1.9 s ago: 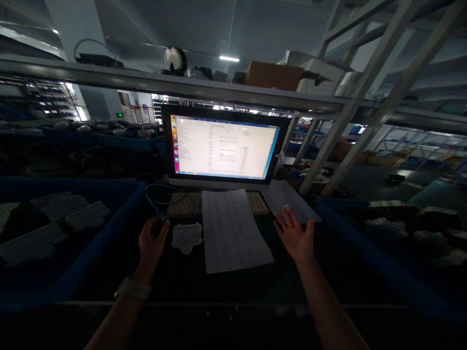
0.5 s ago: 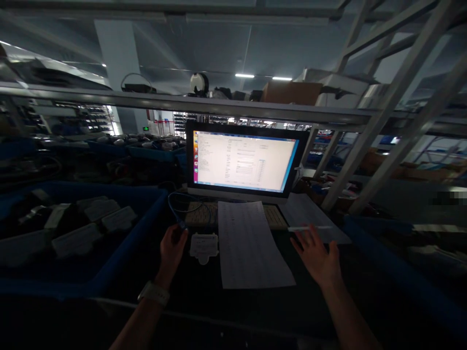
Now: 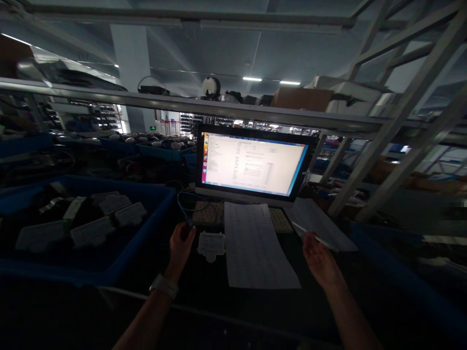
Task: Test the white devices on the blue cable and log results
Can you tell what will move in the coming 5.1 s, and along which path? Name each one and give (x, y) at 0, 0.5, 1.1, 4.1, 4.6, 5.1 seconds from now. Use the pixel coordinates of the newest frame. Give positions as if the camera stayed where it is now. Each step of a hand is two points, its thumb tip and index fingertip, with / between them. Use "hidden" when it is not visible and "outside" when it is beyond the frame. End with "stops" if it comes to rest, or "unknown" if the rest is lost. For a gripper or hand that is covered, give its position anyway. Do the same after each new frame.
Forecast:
white pen: (312, 236) (293, 250) (292, 258) (462, 269) (445, 255) (428, 241)
white device: hidden hidden hidden (456, 260) (427, 246) (400, 232)
right hand: (316, 241)/(315, 237) (285, 240)/(281, 245) (268, 250)/(277, 263) (441, 253)/outside unknown

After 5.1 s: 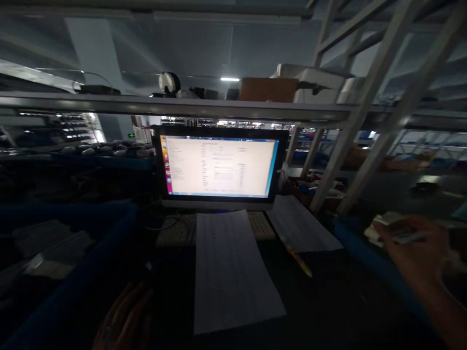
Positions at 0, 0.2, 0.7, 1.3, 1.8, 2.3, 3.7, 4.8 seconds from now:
white pen: (410, 237) (290, 236) (167, 271) (301, 265) (315, 271) (302, 257) (288, 238) (308, 258)
white device: (381, 228) (270, 231) (154, 272) (174, 267) stops
left hand: (144, 315)/(151, 289) (143, 316)/(146, 289) (144, 314)/(131, 290) (171, 281)/(173, 269) stops
right hand: (360, 221)/(385, 210) (266, 242)/(276, 218) (159, 293)/(158, 266) (288, 254)/(290, 255) (312, 259)/(303, 258) (312, 259)/(305, 255) (332, 263)/(300, 246) (329, 265)/(299, 246)

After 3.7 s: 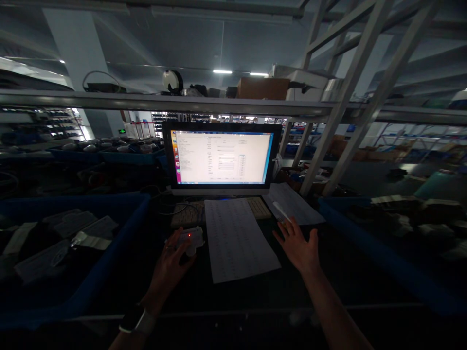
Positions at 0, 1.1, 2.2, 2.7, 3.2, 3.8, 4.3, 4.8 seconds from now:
white pen: (282, 213) (298, 226) (297, 235) stops
blue cable: hidden hidden hidden hidden hidden (158, 217) (158, 202) (176, 202)
left hand: (190, 252)/(191, 242) (190, 252)/(191, 242) (191, 253)/(191, 242) (190, 252)/(191, 242) (190, 253)/(191, 241) (173, 238)/(164, 243) (173, 235)/(169, 231) (182, 234)/(180, 229)
right hand: (315, 227)/(292, 219) (313, 228)/(291, 218) (302, 229)/(291, 226) stops

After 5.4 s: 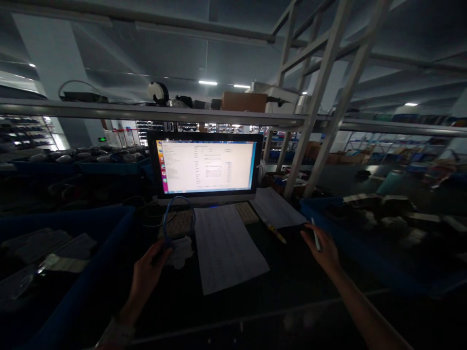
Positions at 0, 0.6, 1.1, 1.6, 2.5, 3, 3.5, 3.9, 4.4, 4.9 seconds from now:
white pen: (316, 235) (314, 242) (315, 239) (315, 240) (315, 240) (315, 239) (290, 231) (290, 228) (283, 220) (279, 221)
blue cable: (166, 216) (167, 217) (169, 217) (170, 218) (170, 219) (125, 219) (131, 220) (128, 223) (131, 221) (133, 221)
left hand: (170, 250)/(167, 244) (170, 251)/(167, 245) (170, 251)/(168, 245) (170, 251)/(169, 245) (170, 251)/(169, 245) (152, 247)/(146, 245) stops
right hand: (303, 234)/(304, 228) (307, 241)/(305, 236) (306, 240)/(308, 231) (306, 240)/(308, 232) (306, 240)/(308, 233) (306, 239)/(308, 231) (285, 224)/(280, 221) (294, 224)/(292, 228) (305, 223)/(286, 218) (299, 221)/(282, 217)

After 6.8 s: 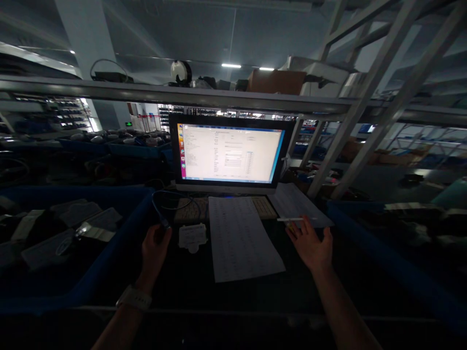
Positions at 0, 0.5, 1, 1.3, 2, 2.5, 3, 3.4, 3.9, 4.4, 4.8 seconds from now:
white pen: (296, 220) (303, 226) (302, 219) (301, 217) (304, 225) (306, 232) (307, 227) (307, 225) (309, 228) (306, 219) (306, 221)
right hand: (326, 225)/(304, 217) (315, 225)/(301, 220) (323, 224)/(306, 222) (329, 226)/(305, 218) (326, 225)/(307, 225) (336, 230)/(312, 231) (340, 232)/(312, 227) (323, 229)/(310, 223) (313, 225)/(313, 233) (328, 227)/(309, 220) (331, 226)/(307, 218)

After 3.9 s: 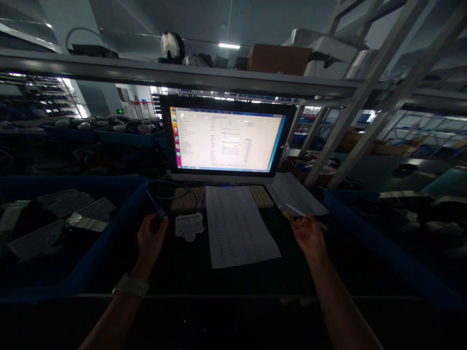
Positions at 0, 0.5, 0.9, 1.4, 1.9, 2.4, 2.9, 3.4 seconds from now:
white pen: (305, 216) (303, 208) (303, 209) (301, 205) (297, 207) (294, 210) (292, 218) (257, 211)
right hand: (309, 213)/(309, 221) (325, 215)/(306, 208) (327, 215)/(304, 207) (322, 214)/(301, 205) (320, 214)/(300, 204) (316, 214)/(298, 204) (290, 214)/(290, 216) (244, 214)/(246, 217)

